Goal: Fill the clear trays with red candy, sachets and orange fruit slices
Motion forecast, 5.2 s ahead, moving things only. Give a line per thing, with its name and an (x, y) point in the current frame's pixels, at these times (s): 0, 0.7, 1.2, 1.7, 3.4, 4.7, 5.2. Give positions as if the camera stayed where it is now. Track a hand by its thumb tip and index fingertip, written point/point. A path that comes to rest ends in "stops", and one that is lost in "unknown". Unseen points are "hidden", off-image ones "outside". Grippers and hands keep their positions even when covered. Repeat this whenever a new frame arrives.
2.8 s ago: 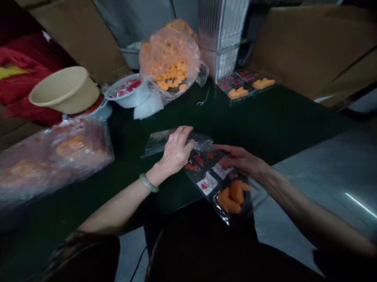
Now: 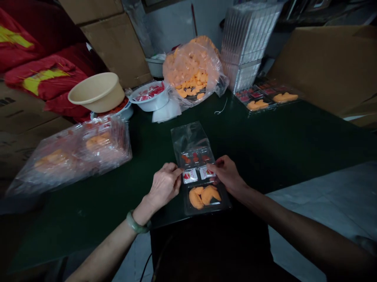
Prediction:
clear tray with orange slices and white-red sachets: (200, 179) (188, 158) (192, 143) (188, 139) (91, 134) stops
clear plastic sleeve: (191, 146) (184, 140) (193, 137) (188, 136) (90, 133) stops
clear tray with orange slices and red sachets: (253, 99) (253, 99) (253, 99) (253, 99) (250, 97) (202, 163) (205, 155)
left hand: (182, 177)/(186, 173) (199, 181)/(189, 174) (186, 164)/(179, 152) (180, 168)/(180, 172) (151, 127)/(153, 117) (193, 168)/(196, 167) (167, 124)/(169, 122)
right hand: (206, 165)/(216, 163) (197, 179)/(190, 164) (194, 162)/(198, 158) (189, 155)/(190, 151) (256, 105)/(253, 104) (208, 153)/(207, 153) (207, 142)/(209, 143)

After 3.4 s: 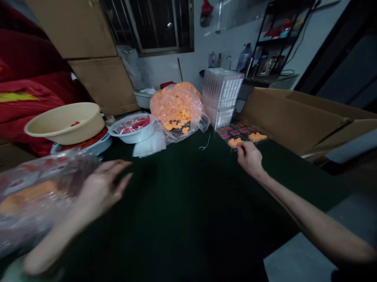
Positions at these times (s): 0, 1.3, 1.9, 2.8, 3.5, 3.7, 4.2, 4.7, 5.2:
clear tray with orange slices and red sachets: (231, 137) (185, 217) (187, 202) (188, 205) (209, 251) (211, 256) (216, 259) (218, 260) (203, 245)
clear plastic sleeve: hidden hidden hidden (158, 152) (171, 178) (184, 179) (187, 180) (191, 168) (181, 180)
left hand: (129, 178)/(133, 165) (179, 229)/(182, 227) (150, 163)/(152, 160) (164, 155)/(155, 161) (177, 201)/(178, 205) (179, 205)/(182, 209) (179, 214)/(184, 216) (179, 205)/(173, 214) (175, 235)/(174, 242)
right hand: (238, 149)/(235, 147) (196, 203)/(194, 202) (195, 191)/(197, 190) (194, 192)/(194, 191) (210, 230)/(201, 210) (211, 235)/(201, 210) (216, 236)/(208, 200) (223, 233)/(214, 204) (209, 222)/(209, 209)

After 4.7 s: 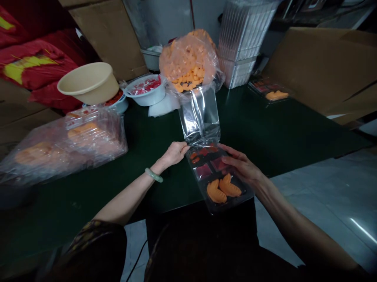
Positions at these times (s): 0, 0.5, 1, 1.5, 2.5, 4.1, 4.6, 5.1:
clear tray with orange slices and red sachets: (217, 175) (207, 170) (195, 158) (162, 148) (166, 147) hidden (41, 136) (41, 136)
clear plastic sleeve: (200, 118) (191, 125) (187, 136) (158, 145) (164, 144) hidden (41, 133) (41, 133)
clear tray with orange slices and red sachets: (271, 90) (271, 90) (271, 90) (271, 90) hidden (265, 89) (208, 133) (204, 137)
left hand: (189, 146)/(184, 154) (185, 162)/(185, 168) (182, 166)/(184, 170) (170, 173)/(171, 178) (157, 151)/(157, 153) (224, 121)/(230, 115) (212, 144)/(209, 132) (186, 130)/(188, 126)
right hand: (223, 159)/(218, 145) (212, 155)/(214, 150) (207, 182)/(201, 169) (176, 155)/(176, 154) (162, 166)/(167, 168) (265, 85)/(272, 85) (214, 128)/(215, 123) (209, 129)/(208, 129)

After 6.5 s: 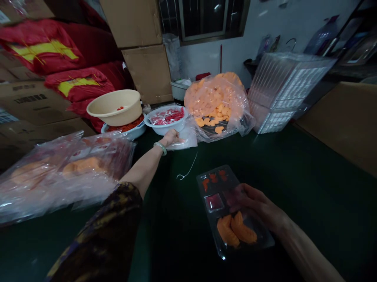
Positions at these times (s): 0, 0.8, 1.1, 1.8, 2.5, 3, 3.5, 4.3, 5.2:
clear tray with orange slices and red sachets: (230, 210) (229, 228) outside outside outside outside (213, 279) (172, 209) (165, 237)
clear plastic sleeve: (183, 139) (188, 137) (196, 179) (194, 197) (223, 185) (218, 194) (207, 233) (171, 205) (163, 232)
left hand: (182, 138)/(180, 138) (187, 145)/(184, 148) (206, 207)/(196, 209) (208, 242)/(212, 246) (211, 225)/(199, 230) (208, 262)/(218, 243) (190, 267)/(201, 260) (168, 281)/(176, 269) (164, 272)/(172, 241)
right hand: (236, 199)/(236, 195) (239, 211)/(234, 202) (236, 280)/(224, 256) outside/(246, 236) outside/(260, 248) outside/(257, 248) outside/(223, 273) (187, 232)/(183, 224) (182, 262)/(180, 257)

